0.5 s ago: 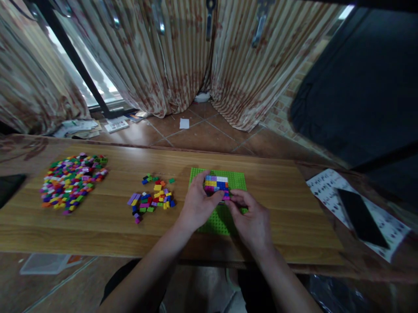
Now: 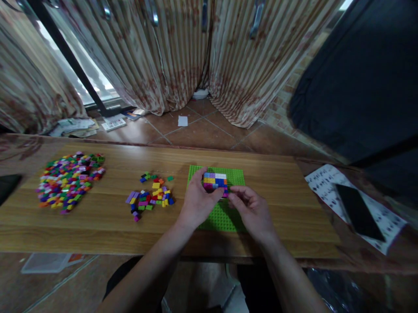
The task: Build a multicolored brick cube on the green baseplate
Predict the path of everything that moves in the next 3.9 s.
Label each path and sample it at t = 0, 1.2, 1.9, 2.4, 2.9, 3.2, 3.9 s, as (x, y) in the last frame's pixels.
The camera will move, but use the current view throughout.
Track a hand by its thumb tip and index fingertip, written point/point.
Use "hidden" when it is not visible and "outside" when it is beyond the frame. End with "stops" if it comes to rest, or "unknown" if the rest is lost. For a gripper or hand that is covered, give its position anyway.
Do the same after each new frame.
left hand: (223, 188)/(209, 169) (221, 188)/(208, 168) (219, 189)/(208, 168) (220, 188)/(209, 167) (219, 187)/(208, 169) (213, 186)/(207, 170) (214, 192)/(208, 171)
right hand: (228, 194)/(229, 191) (227, 191)/(226, 194) (224, 188)/(225, 193) (224, 187)/(225, 192) (226, 187)/(225, 192) stops

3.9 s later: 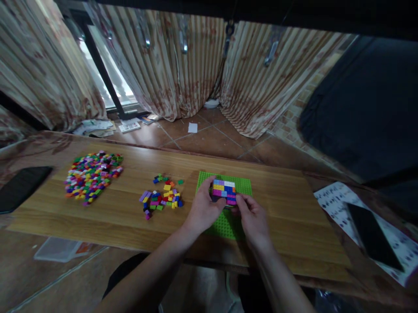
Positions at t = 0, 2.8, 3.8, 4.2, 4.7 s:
left hand: (223, 199)/(217, 178) (150, 162)/(146, 159) (125, 166)/(122, 160) (129, 167)/(126, 160) (133, 166)/(130, 162)

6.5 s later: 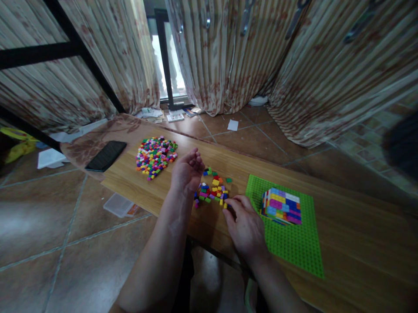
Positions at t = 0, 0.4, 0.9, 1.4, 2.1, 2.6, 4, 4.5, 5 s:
small yellow brick: (225, 205) (227, 205) (228, 203) (232, 201) (285, 212) stops
left hand: (197, 154)/(196, 149) (196, 154)/(196, 149) (196, 154)/(196, 149) (205, 154)/(205, 151) (265, 188)/(264, 182) (281, 208)/(284, 190) (287, 210)/(283, 188) (263, 177)/(260, 173) (229, 161)/(226, 157)
right hand: (227, 209)/(223, 203) (229, 208)/(224, 204) (231, 207)/(225, 201) (236, 204)/(229, 197) (288, 215)/(283, 206) (290, 217)/(284, 207) (293, 220)/(291, 204) (312, 222)/(305, 214) (248, 215)/(241, 209)

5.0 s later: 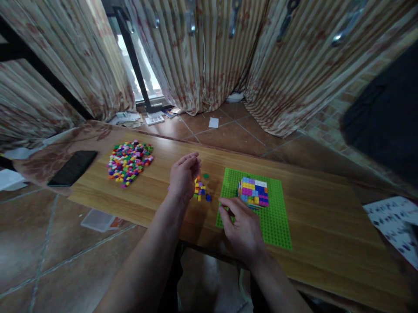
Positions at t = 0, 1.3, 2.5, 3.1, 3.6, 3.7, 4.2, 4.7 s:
small blue brick: (208, 197) (240, 190) (253, 199) stops
left hand: (198, 158)/(197, 155) (232, 173)/(230, 171) (249, 190)/(243, 175) (253, 196)/(248, 176) (252, 196)/(249, 178) (252, 196)/(250, 179) (251, 187)/(247, 177) (245, 179)/(244, 173)
right hand: (222, 207)/(216, 203) (241, 196)/(238, 189) (255, 202)/(251, 196) (256, 202)/(254, 194) (257, 202)/(257, 192) (256, 202)/(256, 192) (263, 197)/(265, 187) (260, 188)/(262, 180)

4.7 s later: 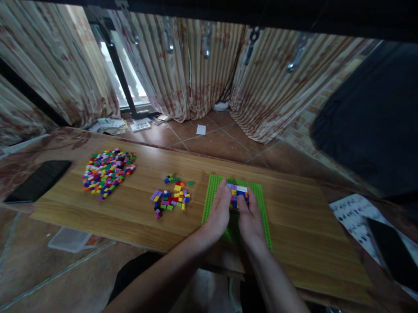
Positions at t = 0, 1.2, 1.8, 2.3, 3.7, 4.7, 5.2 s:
left hand: (226, 186)/(227, 179) (227, 186)/(228, 180) (216, 180)/(221, 181) (183, 191)/(183, 194) (180, 196)/(183, 200) (179, 194)/(182, 195) (186, 194)/(187, 193)

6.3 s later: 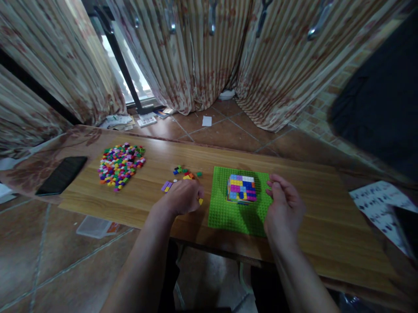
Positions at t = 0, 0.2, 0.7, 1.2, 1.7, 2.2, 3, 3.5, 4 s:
yellow square brick: (201, 202) (202, 199) (228, 191) (235, 194) (237, 194) (240, 189) (246, 192) (254, 188) (246, 189)
left hand: (194, 203)/(200, 204) (195, 201)/(200, 203) (226, 198)/(227, 196) (230, 197)/(237, 195) (233, 197)/(238, 195) (244, 194)/(244, 189) (238, 193)/(237, 192) (187, 200)/(192, 197) (192, 196)/(196, 194)
right hand: (277, 183)/(272, 177) (277, 183)/(272, 178) (270, 183)/(264, 179) (261, 185)/(256, 181) (261, 186)/(256, 180) (244, 196)/(238, 186) (247, 196)/(247, 182) (254, 192)/(253, 184) (247, 194)/(246, 188)

